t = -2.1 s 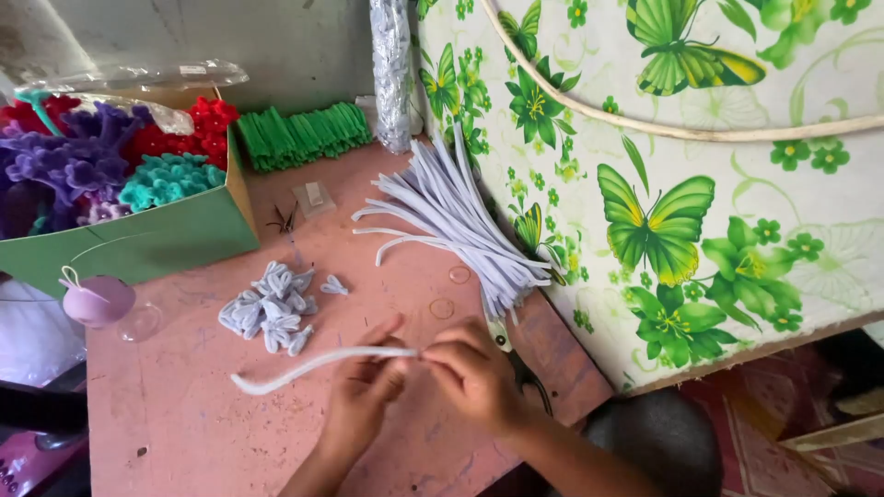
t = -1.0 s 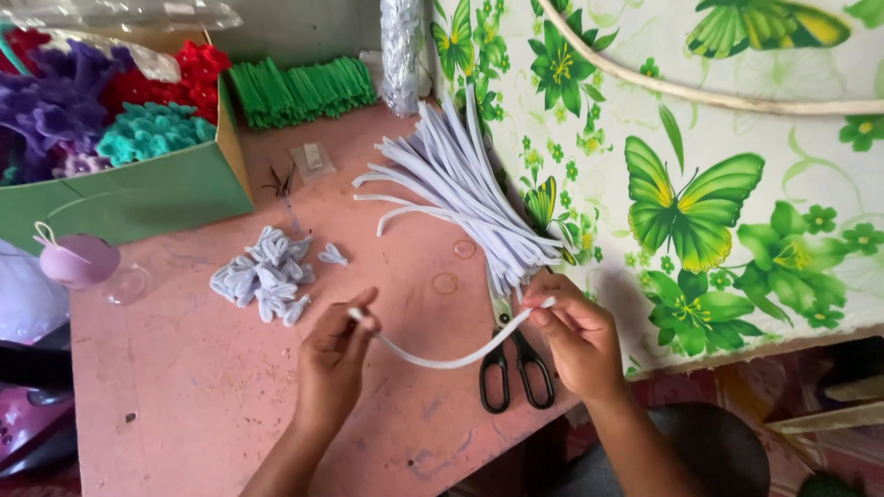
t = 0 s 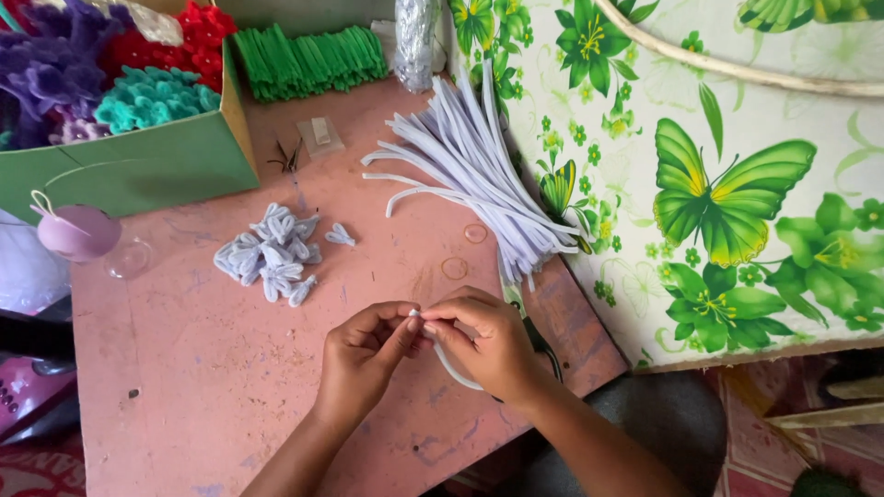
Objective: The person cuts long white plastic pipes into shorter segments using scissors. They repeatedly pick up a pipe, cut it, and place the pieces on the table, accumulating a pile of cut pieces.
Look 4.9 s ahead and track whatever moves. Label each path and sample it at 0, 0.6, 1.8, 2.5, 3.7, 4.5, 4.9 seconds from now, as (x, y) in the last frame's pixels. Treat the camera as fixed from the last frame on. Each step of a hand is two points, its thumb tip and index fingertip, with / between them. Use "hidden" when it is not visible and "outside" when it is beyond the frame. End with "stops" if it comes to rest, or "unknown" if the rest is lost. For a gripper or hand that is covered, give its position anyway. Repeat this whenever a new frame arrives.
black-handled scissors: (522, 318) (522, 318) (522, 318) (522, 318) (509, 354) (433, 352) (454, 325)
white pipe cleaner: (467, 382) (525, 408) (439, 297) (451, 349) (375, 326) (400, 330) (417, 312)
left hand: (414, 326)/(418, 311) (416, 325)/(424, 325) (370, 295)/(375, 295) (479, 394)/(446, 316) (386, 305)/(414, 296) (419, 340)/(434, 360) (415, 332)/(426, 334)
right hand: (427, 322)/(422, 313) (467, 320)/(456, 300) (495, 305)/(501, 294) (479, 363)/(482, 351) (534, 399)/(502, 385) (471, 393)/(431, 395) (510, 372)/(442, 378)

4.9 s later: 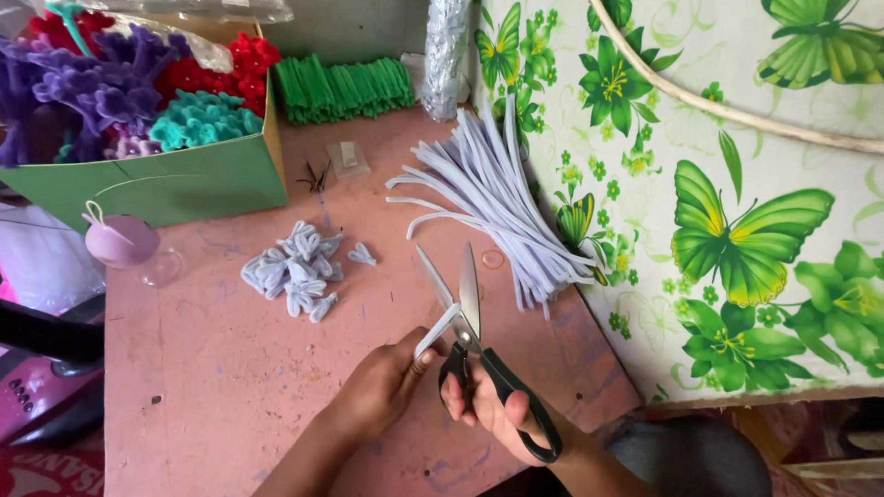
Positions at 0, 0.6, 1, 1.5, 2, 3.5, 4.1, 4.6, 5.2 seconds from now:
black-handled scissors: (474, 348) (544, 334) (533, 328) (518, 322) stops
white pipe cleaner: (434, 333) (435, 338) (418, 327) (410, 319) stops
white pipe cleaner: (479, 226) (479, 226) (479, 226) (479, 226) (316, 393) (426, 298) (455, 335) (428, 331) (437, 324)
left hand: (431, 352)/(441, 355) (413, 360)/(417, 346) (390, 351)/(390, 291) (435, 345)/(431, 323) (441, 346)/(446, 335) (305, 284)/(311, 297) (414, 323)/(411, 309) (427, 337)/(431, 323) (371, 304)/(373, 297)
right hand: (528, 398)/(457, 400) (547, 381)/(528, 410) (552, 376)/(572, 360) (571, 270)/(567, 266) (458, 350)/(456, 340) (549, 301)/(546, 308) (507, 296)/(506, 294) (441, 327)/(435, 324) (488, 328)/(472, 323)

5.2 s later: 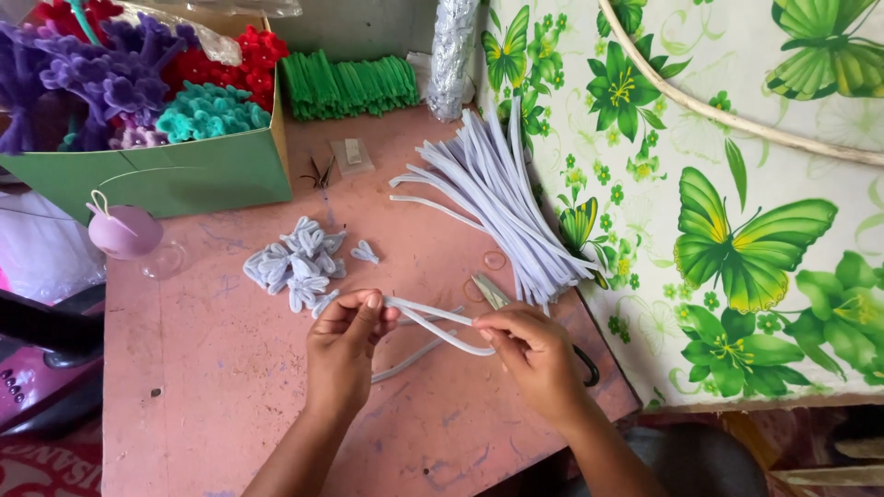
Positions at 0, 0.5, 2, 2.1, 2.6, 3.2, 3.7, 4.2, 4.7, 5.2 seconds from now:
black-handled scissors: (518, 318) (518, 318) (518, 318) (533, 332) (535, 340) (452, 387) (435, 362) (467, 358) (557, 351) (537, 338)
white pipe cleaner: (439, 324) (440, 317) (440, 338) (425, 324) (394, 301) (368, 288) (412, 304) (433, 317) (437, 315) (417, 334)
left hand: (373, 303)/(376, 296) (371, 302)/(372, 296) (433, 357)/(443, 331) (424, 338)/(429, 325) (390, 317)/(392, 298) (370, 306)/(377, 297) (412, 325)/(415, 310) (416, 332)/(429, 312) (408, 334)/(419, 311) (415, 345)/(422, 322)
right hand: (491, 330)/(475, 324) (484, 342)/(492, 336) (509, 353)/(520, 327) (545, 385)/(566, 362) (569, 381)/(563, 357) (484, 422)/(456, 427) (492, 392)/(430, 399) (502, 406)/(455, 407) (523, 367)/(558, 375) (584, 278)/(581, 260)

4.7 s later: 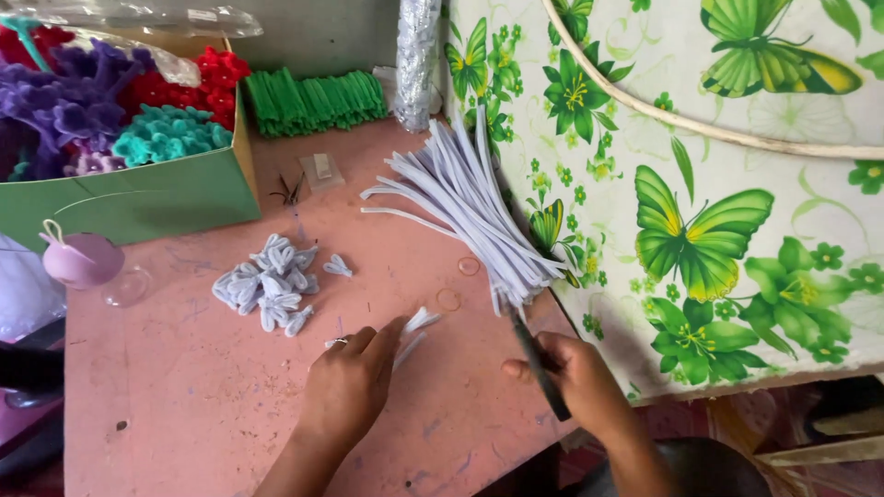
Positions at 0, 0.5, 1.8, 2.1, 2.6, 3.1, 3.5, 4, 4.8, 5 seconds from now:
black-handled scissors: (530, 352) (510, 341) stops
white pipe cleaner: (413, 324) (394, 344) (368, 353) stops
white pipe cleaner: hidden hidden (381, 326) (387, 316) (456, 367) (461, 397) (475, 430) (527, 417) (438, 326) (440, 325)
left hand: (388, 346)/(398, 321) (395, 356)/(401, 332) (271, 290)/(277, 297) (268, 293)/(261, 281) (366, 326)/(370, 312) (428, 357)/(428, 346) (426, 360)/(431, 352) (414, 349)/(417, 341) (366, 322)/(373, 317) (374, 324)/(379, 319)
right hand: (504, 371)/(538, 376) (558, 279)/(553, 261) (509, 366)/(493, 362) (514, 354)/(505, 344) (539, 326)/(528, 315) (450, 354)/(440, 350) (442, 362)/(446, 355) (430, 361)/(431, 350) (497, 341)/(505, 323) (501, 337)/(504, 327)

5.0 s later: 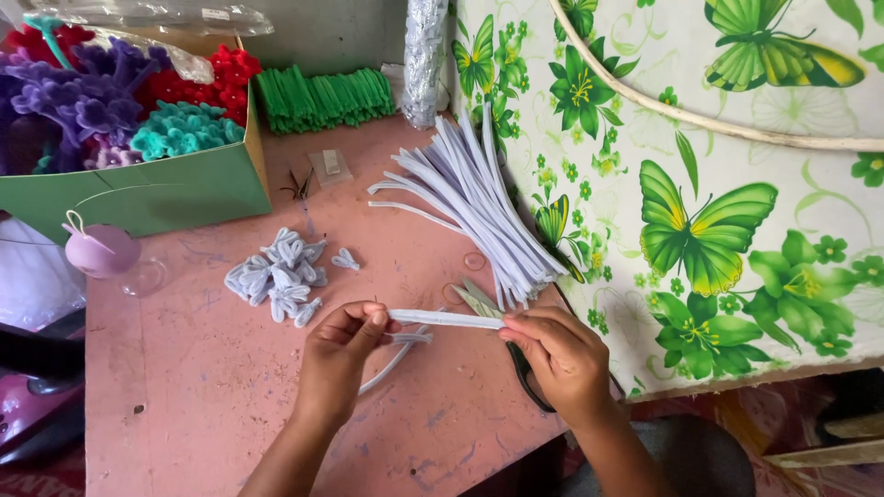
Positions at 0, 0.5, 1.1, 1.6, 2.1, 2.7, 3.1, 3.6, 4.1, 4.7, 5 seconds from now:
black-handled scissors: (511, 335) (512, 335) (519, 331) (452, 390) (446, 360) (442, 354) (516, 334) stops
white pipe cleaner: (445, 319) (419, 324) (385, 303) (382, 301) (423, 325) (416, 320) (412, 330) (410, 345) (372, 357) stops
white pipe cleaner: hidden hidden hidden hidden hidden hidden hidden hidden hidden (374, 318) (410, 320)
left hand: (380, 317)/(385, 312) (413, 340)/(414, 326) (386, 319)/(398, 313) (383, 318)/(393, 309) (414, 345)/(424, 325) (406, 340)/(416, 313) (402, 342)/(404, 318) (423, 354)/(425, 334) (432, 349)/(431, 332) (357, 306)/(365, 297) (320, 291)/(341, 297)
right hand: (504, 331)/(507, 320) (530, 353)/(541, 326) (546, 381)/(542, 364) (493, 432)/(455, 444) (491, 388)/(428, 414) (463, 398)/(444, 415) (515, 378)/(554, 374) (523, 281)/(521, 279) (522, 272)/(522, 272) (499, 355)/(500, 357) (536, 355)/(534, 354)

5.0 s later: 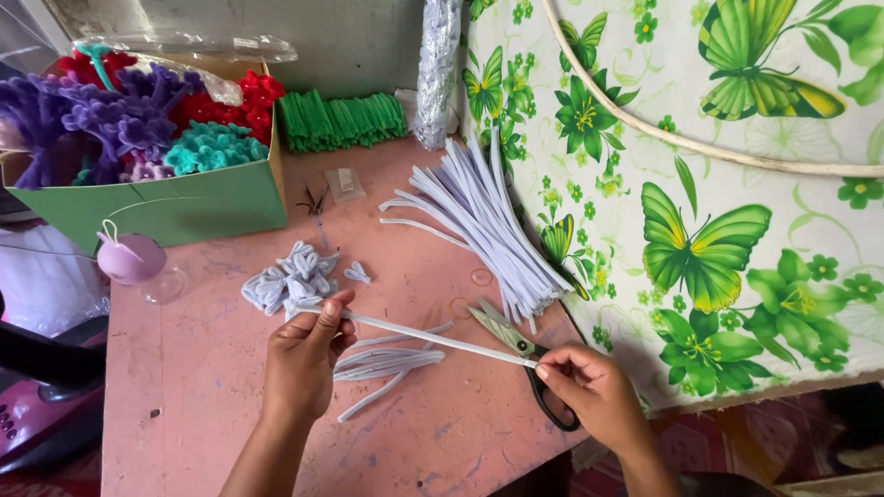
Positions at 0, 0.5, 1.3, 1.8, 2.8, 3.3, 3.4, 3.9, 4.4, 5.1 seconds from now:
white pipe cleaner: (418, 334) (425, 321) (466, 401) (476, 427) (479, 353) (453, 335) (453, 334) (448, 345) (418, 333) (388, 330)
left hand: (333, 304)/(352, 310) (305, 298)/(321, 286) (429, 359)/(433, 344) (435, 363)/(440, 360) (405, 338)/(415, 345) (380, 327)/(387, 328) (380, 327)/(386, 328) (407, 339)/(383, 301) (419, 348)/(430, 348) (398, 333)/(400, 324)
right hand: (542, 371)/(539, 371) (548, 353)/(548, 348) (440, 361)/(441, 348) (441, 369)/(445, 363) (465, 355)/(464, 354) (491, 351)/(503, 330) (500, 348)/(508, 330) (494, 360)/(499, 346) (551, 403)/(566, 375) (519, 393)/(527, 370)

